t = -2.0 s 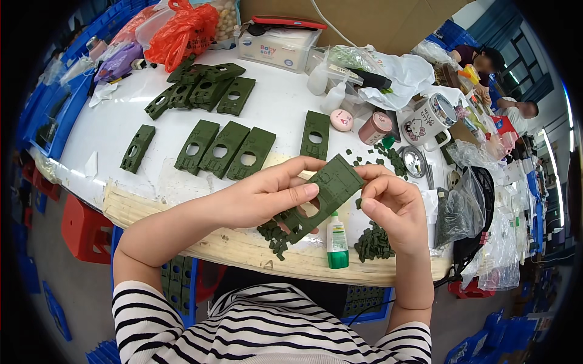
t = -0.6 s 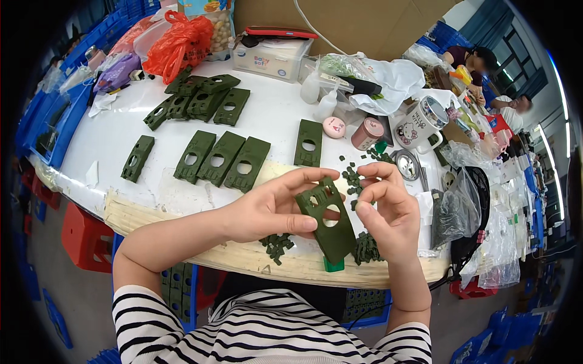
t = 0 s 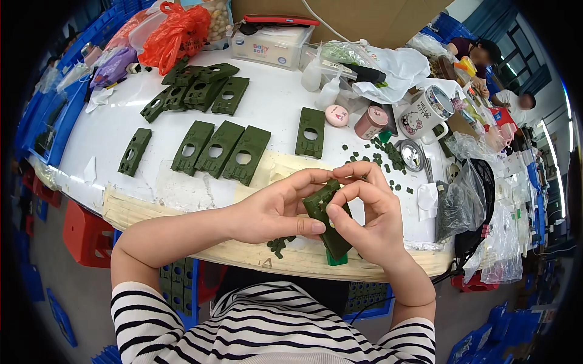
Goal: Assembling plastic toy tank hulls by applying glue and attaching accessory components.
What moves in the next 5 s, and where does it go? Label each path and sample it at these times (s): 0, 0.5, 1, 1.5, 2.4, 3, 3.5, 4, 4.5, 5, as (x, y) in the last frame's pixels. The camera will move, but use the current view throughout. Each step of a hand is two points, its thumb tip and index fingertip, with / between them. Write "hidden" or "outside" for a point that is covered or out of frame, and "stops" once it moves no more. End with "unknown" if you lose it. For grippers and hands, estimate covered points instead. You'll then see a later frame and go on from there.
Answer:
green toy tank hull: (327, 217) (325, 215) (324, 214) (325, 213) (325, 199) (289, 229) (306, 176) (298, 165) stops
left hand: (320, 229)/(339, 179) (320, 229)/(338, 177) (321, 229)/(339, 177) (321, 231)/(342, 177) (319, 220)/(338, 166) (311, 195)/(338, 178) (318, 215)/(332, 149) (316, 195)/(325, 140) (313, 189)/(325, 140) (313, 191)/(325, 142)
right hand: (330, 213)/(336, 208) (329, 212)/(335, 207) (328, 211)/(336, 205) (328, 211)/(336, 207) (333, 210)/(326, 196) (339, 235)/(340, 170) (335, 210)/(351, 161) (377, 221)/(382, 217) (370, 226)/(375, 222) (382, 209)/(384, 205)

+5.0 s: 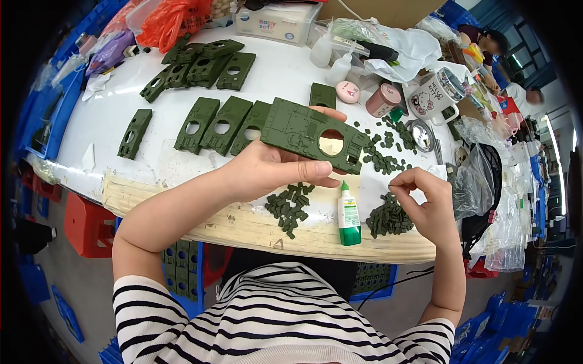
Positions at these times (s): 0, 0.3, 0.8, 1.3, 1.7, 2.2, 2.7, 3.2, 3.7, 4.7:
green toy tank hull: (314, 136) (311, 137) (304, 136) (307, 143) (307, 149) (308, 150) (308, 150) (303, 135) (304, 136) (311, 147)
tiny green plastic accessory: (390, 187) (385, 174) (366, 151) (357, 167) (346, 179) (342, 182) (341, 181) hidden hidden hidden
left hand: (331, 167)/(340, 117) (330, 167)/(340, 120) (324, 161)/(335, 115) (329, 168)/(338, 122) (329, 176)/(340, 133) (331, 176)/(341, 134) (328, 179)/(340, 133) (325, 160)/(334, 115) (325, 162)/(335, 111) (314, 180)/(342, 131)
right hand: (396, 188)/(399, 184) (396, 179)/(393, 169) (375, 152)/(371, 145) (363, 172)/(368, 166) (353, 185)/(359, 179) (352, 189)/(356, 183) (351, 185)/(358, 180) (348, 186)/(350, 163) (355, 186)/(362, 152) (364, 166)/(370, 156)

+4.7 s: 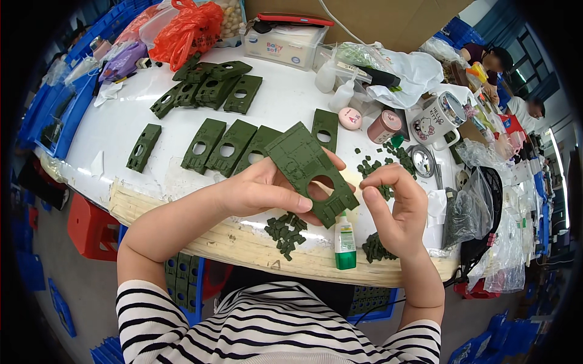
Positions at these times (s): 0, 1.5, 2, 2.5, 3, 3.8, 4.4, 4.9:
green toy tank hull: (311, 175) (315, 235) (347, 196) (330, 185) (164, 146) (175, 148) stops
green toy tank hull: (143, 147) (143, 147) (143, 147) (143, 147) (143, 147) (143, 147) (350, 167) (331, 182)
left hand: (309, 208)/(340, 161) (302, 264)/(344, 242) (329, 228)/(338, 166) (310, 212)/(329, 150) (163, 163)/(149, 121) (145, 158)/(125, 137) (318, 191)/(339, 140) (305, 202)/(322, 159)
right hand: (360, 195)/(365, 185) (352, 198)/(336, 188) (388, 175)/(381, 181) (378, 177)/(373, 173) (426, 162)/(416, 159) (429, 160)/(418, 159) (395, 169)/(396, 165) (381, 174)/(386, 173)

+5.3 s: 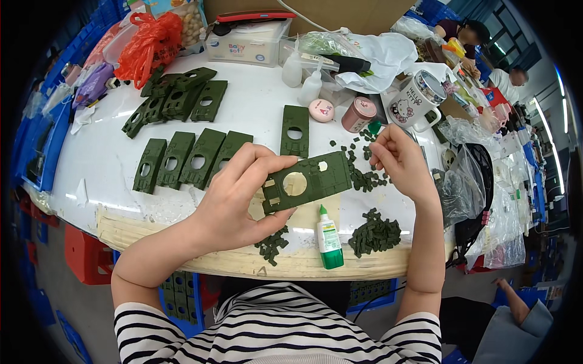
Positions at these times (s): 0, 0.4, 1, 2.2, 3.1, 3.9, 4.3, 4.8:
green toy tank hull: (306, 182) (305, 180) (304, 178) (310, 192) (309, 196) (309, 197) (309, 198) (304, 183)
small round green hatch cover: (372, 144) (367, 149) (374, 148) (339, 179) (330, 177) (329, 177) hidden hidden
left hand: (283, 207)/(292, 160) (281, 205)/(291, 159) (280, 204)/(289, 156) (290, 218)/(296, 176) (293, 221)/(299, 177) (291, 221)/(300, 180) (292, 221)/(300, 181) (288, 206)/(288, 161)
right hand: (370, 150)/(376, 151) (373, 150)/(376, 143) (379, 154)/(379, 142) (339, 187)/(342, 181) (333, 184)/(338, 179) (333, 184)/(342, 182) (335, 186)/(347, 184) (354, 173)/(363, 167)

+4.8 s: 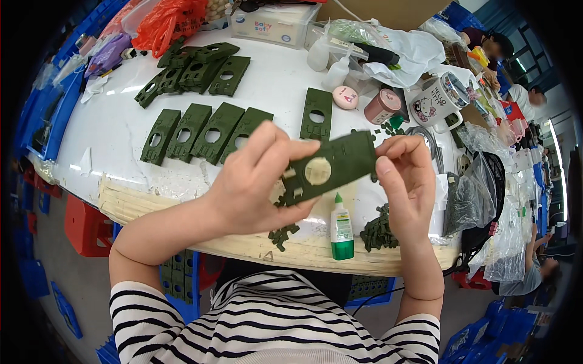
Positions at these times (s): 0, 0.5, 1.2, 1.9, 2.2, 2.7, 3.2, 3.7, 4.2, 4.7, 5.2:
green toy tank hull: (328, 167) (316, 129) (315, 127) (328, 159) (336, 192) (342, 205) (339, 202) (337, 203) (336, 204) (336, 205) (336, 194)
small green plastic hatch piece: hidden (295, 230) (303, 235) (417, 153) (403, 159) (354, 192) (332, 198) (328, 197) (326, 198) (325, 200) hidden
left hand: (305, 190)/(314, 141) (296, 159)/(293, 106) (297, 162)/(292, 107) (309, 192)/(308, 122) (315, 209)/(325, 137) (323, 221)/(342, 159) (324, 221)/(342, 161) (323, 223)/(344, 163) (322, 224)/(344, 164) (322, 224)/(343, 165) (320, 214)/(339, 154)
right hand: (379, 163)/(387, 158) (304, 235)/(308, 228) (312, 242)/(315, 238) (418, 162)/(419, 151) (405, 165)/(402, 158) (355, 200)/(358, 195) (339, 207)/(343, 199) (335, 207)/(340, 199) (333, 206)/(342, 199) (335, 206)/(344, 202) (338, 209)/(334, 194)

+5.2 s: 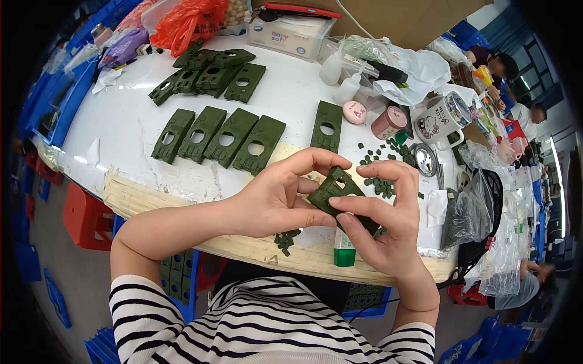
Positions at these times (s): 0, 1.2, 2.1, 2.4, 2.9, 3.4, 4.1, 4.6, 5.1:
green toy tank hull: (343, 202) (308, 188) (311, 194) (311, 193) (310, 191) (303, 186) (310, 178) (300, 154) (300, 154)
tiny green plastic accessory: hidden hidden hidden hidden hidden hidden hidden (379, 191) (365, 181)
left hand: (327, 220)/(348, 165) (328, 200)/(339, 150) (326, 229)/(346, 183) (326, 229)/(346, 180) (327, 229)/(347, 178) (321, 227)/(337, 167) (322, 218)/(334, 163) (318, 191)/(326, 137) (319, 189)/(324, 140)
right hand: (344, 216)/(342, 202) (346, 222)/(362, 174) (357, 201)/(363, 186) (359, 200)/(363, 184) (365, 200)/(364, 182) (385, 214)/(389, 209) (383, 228)/(389, 225) (385, 194)/(385, 183) (370, 183)/(367, 175)

